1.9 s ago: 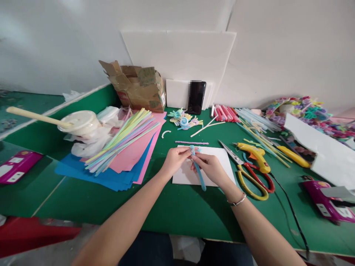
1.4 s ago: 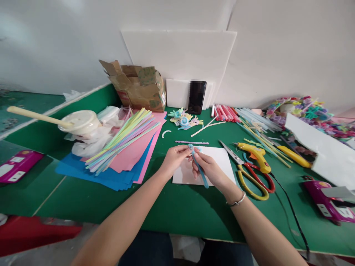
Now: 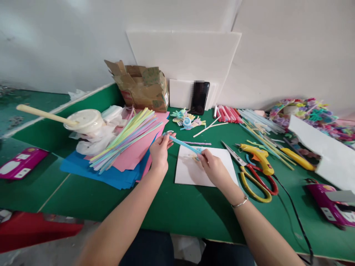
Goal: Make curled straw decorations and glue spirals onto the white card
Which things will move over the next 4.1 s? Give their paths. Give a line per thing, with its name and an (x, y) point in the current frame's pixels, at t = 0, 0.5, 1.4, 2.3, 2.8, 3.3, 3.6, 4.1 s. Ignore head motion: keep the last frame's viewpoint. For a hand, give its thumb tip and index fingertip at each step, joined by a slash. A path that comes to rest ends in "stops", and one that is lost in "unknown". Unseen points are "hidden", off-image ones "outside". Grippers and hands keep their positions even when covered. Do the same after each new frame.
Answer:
light blue straw strips: (185, 145) (188, 146) (187, 146) (185, 145) (187, 146) (192, 150) (195, 153) (190, 148)
left hand: (169, 133)/(172, 133) (173, 134)/(174, 135) (173, 134)/(175, 135) (171, 135)/(173, 134) (172, 135)/(173, 135) (179, 136)/(180, 137) (185, 138)/(184, 140) (181, 136)/(181, 138)
right hand: (198, 156)/(200, 161) (199, 156)/(199, 158) (200, 156)/(199, 161) (241, 160)/(225, 171) unknown

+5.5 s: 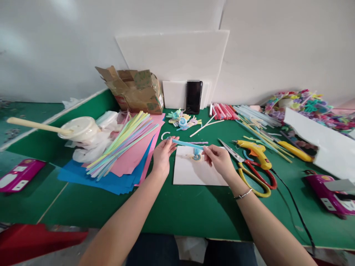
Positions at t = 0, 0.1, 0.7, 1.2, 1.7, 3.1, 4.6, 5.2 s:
light blue straw strips: (187, 144) (187, 145) (189, 150) (189, 150) (189, 150) (188, 151) (204, 136) (208, 130)
left hand: (173, 136)/(174, 137) (173, 137)/(174, 138) (176, 138)/(177, 141) (175, 138)/(178, 142) (174, 138)/(176, 141) (181, 139)/(183, 141) (176, 135)/(180, 137) (176, 143)/(178, 141)
right hand: (203, 146)/(204, 157) (203, 146)/(204, 158) (198, 115)/(204, 116) (191, 111)/(197, 113) (192, 112)/(197, 112) (193, 158)/(192, 156) (203, 141)/(207, 151) (207, 135)/(210, 146)

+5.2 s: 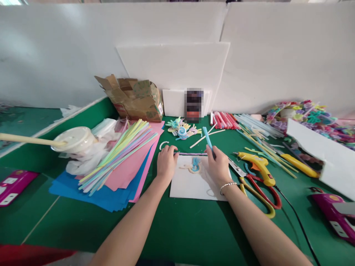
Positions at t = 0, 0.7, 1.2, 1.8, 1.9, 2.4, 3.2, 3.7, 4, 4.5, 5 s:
light blue straw strips: (209, 143) (206, 145) (195, 160) (194, 153) (194, 153) (195, 152) (217, 153) (216, 156) (221, 157) (220, 157) (216, 155)
left hand: (176, 154)/(177, 151) (181, 149)/(183, 151) (193, 153)/(195, 154) (183, 147)/(183, 146) (183, 147)/(182, 145) (180, 146)/(178, 147) (197, 159)/(198, 155) (197, 163)/(199, 164) (197, 162)/(197, 167) (199, 162)/(198, 165) (198, 164)/(201, 163)
right hand: (207, 147)/(211, 159) (207, 153)/(206, 162) (197, 165)/(194, 175) (206, 156)/(205, 161) (206, 156)/(205, 161) (212, 154)/(210, 156) (206, 156)/(205, 160) (205, 158)/(205, 165) (203, 160)/(205, 165) (204, 159)/(207, 166) (204, 158)/(207, 167)

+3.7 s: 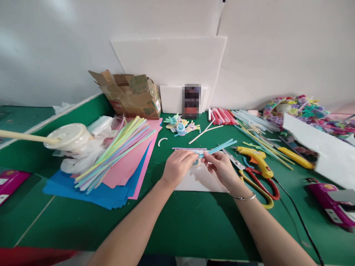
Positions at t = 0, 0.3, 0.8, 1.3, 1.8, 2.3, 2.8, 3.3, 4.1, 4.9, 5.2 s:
light blue straw strips: (215, 149) (220, 150) (219, 150) (215, 149) (220, 152) (221, 154) (214, 148) (214, 148) (215, 148) stops
left hand: (196, 157)/(199, 158) (196, 157)/(196, 161) (198, 157)/(198, 160) (197, 159)/(200, 157) (195, 153)/(195, 158) (199, 155)/(194, 160) (194, 152)/(194, 155) (193, 153)/(195, 157) (196, 156)/(196, 151) (194, 155)/(197, 157) (196, 158)/(195, 161)
right hand: (204, 152)/(204, 159) (202, 153)/(204, 159) (204, 153)/(206, 160) (203, 151)/(206, 161) (203, 152)/(205, 159) (202, 154)/(204, 159) (209, 149)/(208, 156) (208, 148)/(208, 155) (210, 148)/(210, 156) (208, 149)/(209, 157) (207, 149)/(207, 159)

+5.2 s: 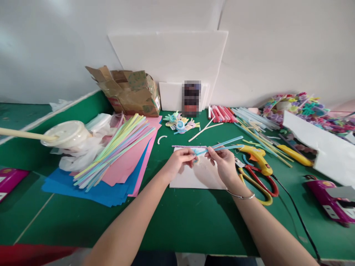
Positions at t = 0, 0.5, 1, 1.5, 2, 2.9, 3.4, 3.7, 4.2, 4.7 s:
left hand: (196, 156)/(195, 159) (191, 156)/(189, 157) (197, 156)/(197, 151) (193, 153)/(193, 157) (195, 155)/(192, 158) (193, 152)/(192, 156) (193, 149)/(190, 156) (192, 148)/(194, 146) (198, 156)/(198, 149) (199, 155)/(197, 154)
right hand: (207, 147)/(207, 156) (203, 151)/(203, 156) (207, 146)/(212, 156) (208, 146)/(210, 153) (207, 148)/(208, 155) (209, 146)/(211, 154) (208, 147)/(209, 154) (208, 146)/(209, 155) (206, 148)/(206, 157) (202, 153)/(203, 159)

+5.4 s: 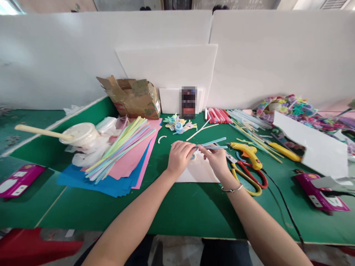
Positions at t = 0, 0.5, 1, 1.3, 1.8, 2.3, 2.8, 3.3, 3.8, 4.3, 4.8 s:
light blue straw strips: (211, 144) (210, 144) (206, 145) (202, 148) (203, 143) (202, 144) (203, 143) (208, 147) (205, 148) (201, 145) (204, 148)
left hand: (196, 148)/(196, 148) (196, 146)/(197, 148) (191, 150)/(193, 153) (190, 155)/(192, 155) (190, 150)/(192, 150) (189, 152)/(191, 149) (190, 150)/(193, 151) (197, 155)/(198, 156) (194, 155)/(197, 157) (191, 154)/(194, 157) (194, 154)/(195, 156)
right hand: (198, 147)/(198, 151) (197, 148)/(198, 151) (193, 151)/(195, 155) (192, 154)/(194, 157) (197, 147)/(196, 152) (198, 146)/(199, 151) (199, 147)/(200, 148) (200, 147)/(199, 145) (197, 149)/(198, 149) (199, 147)/(199, 146) (200, 149)/(200, 146)

